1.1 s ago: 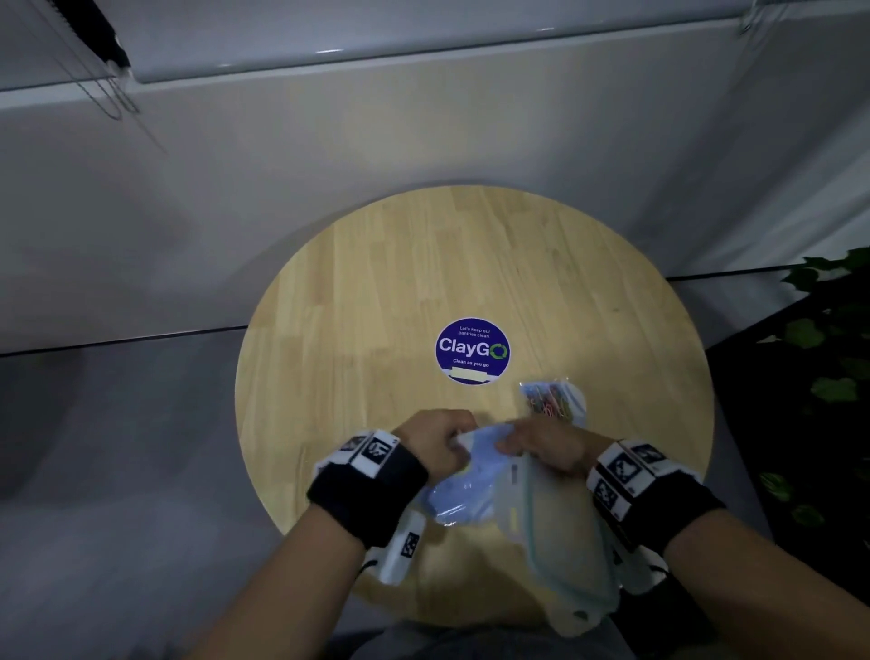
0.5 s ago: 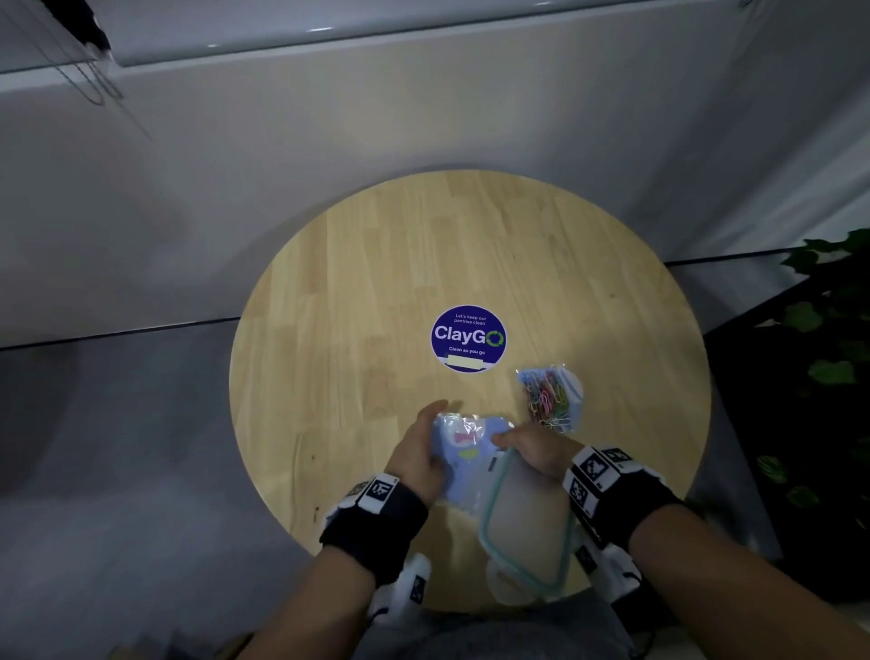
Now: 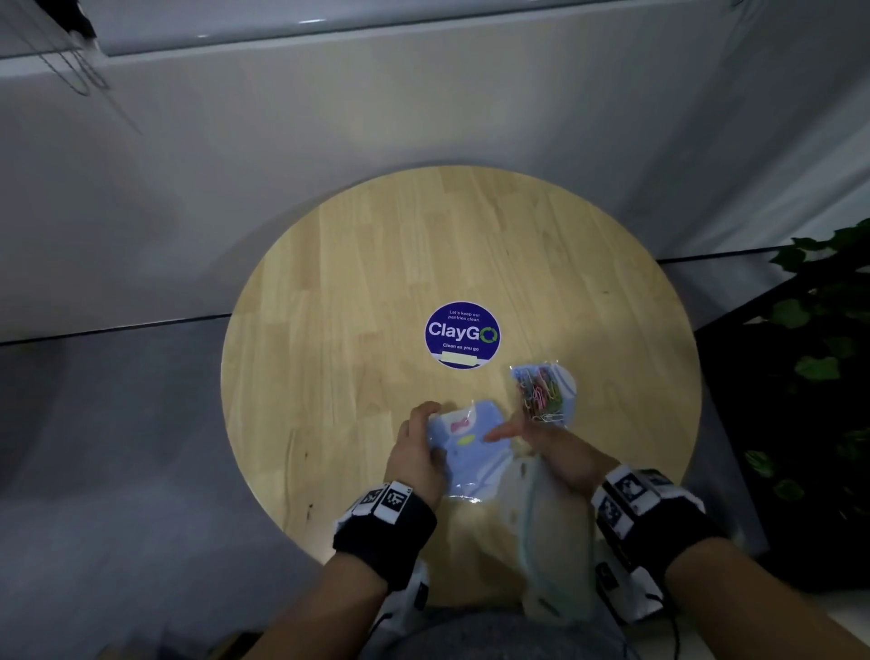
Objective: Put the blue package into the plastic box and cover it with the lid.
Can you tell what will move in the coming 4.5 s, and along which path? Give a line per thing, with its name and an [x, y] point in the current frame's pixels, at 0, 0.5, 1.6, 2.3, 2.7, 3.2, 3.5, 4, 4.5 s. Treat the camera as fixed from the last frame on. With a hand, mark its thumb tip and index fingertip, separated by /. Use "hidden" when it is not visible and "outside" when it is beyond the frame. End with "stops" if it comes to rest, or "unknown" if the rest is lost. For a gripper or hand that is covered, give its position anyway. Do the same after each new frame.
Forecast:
translucent lid with teal rim: [551, 538] [542, 548] [482, 462] [473, 458] [473, 449] [468, 442] [462, 446] [464, 445] [473, 438]
clear plastic box: hidden [467, 463] [477, 470] [472, 463] [473, 455] [468, 448] [462, 450] [464, 450] [473, 442]
left hand: [435, 450]/[438, 404] [434, 445]/[433, 432] [435, 464]/[443, 456] [446, 461]/[418, 447] [440, 452]/[421, 446] [436, 441]/[426, 450] [430, 436]/[413, 447] [436, 457]/[423, 451] [451, 424]/[446, 394]
right hand: [509, 413]/[484, 436] [464, 463]/[459, 462] [483, 430]/[497, 421] [477, 427]/[494, 406] [495, 423]/[499, 414] [498, 411]/[495, 406] [487, 420]/[496, 408] [485, 415]/[504, 420] [483, 454]/[501, 481]

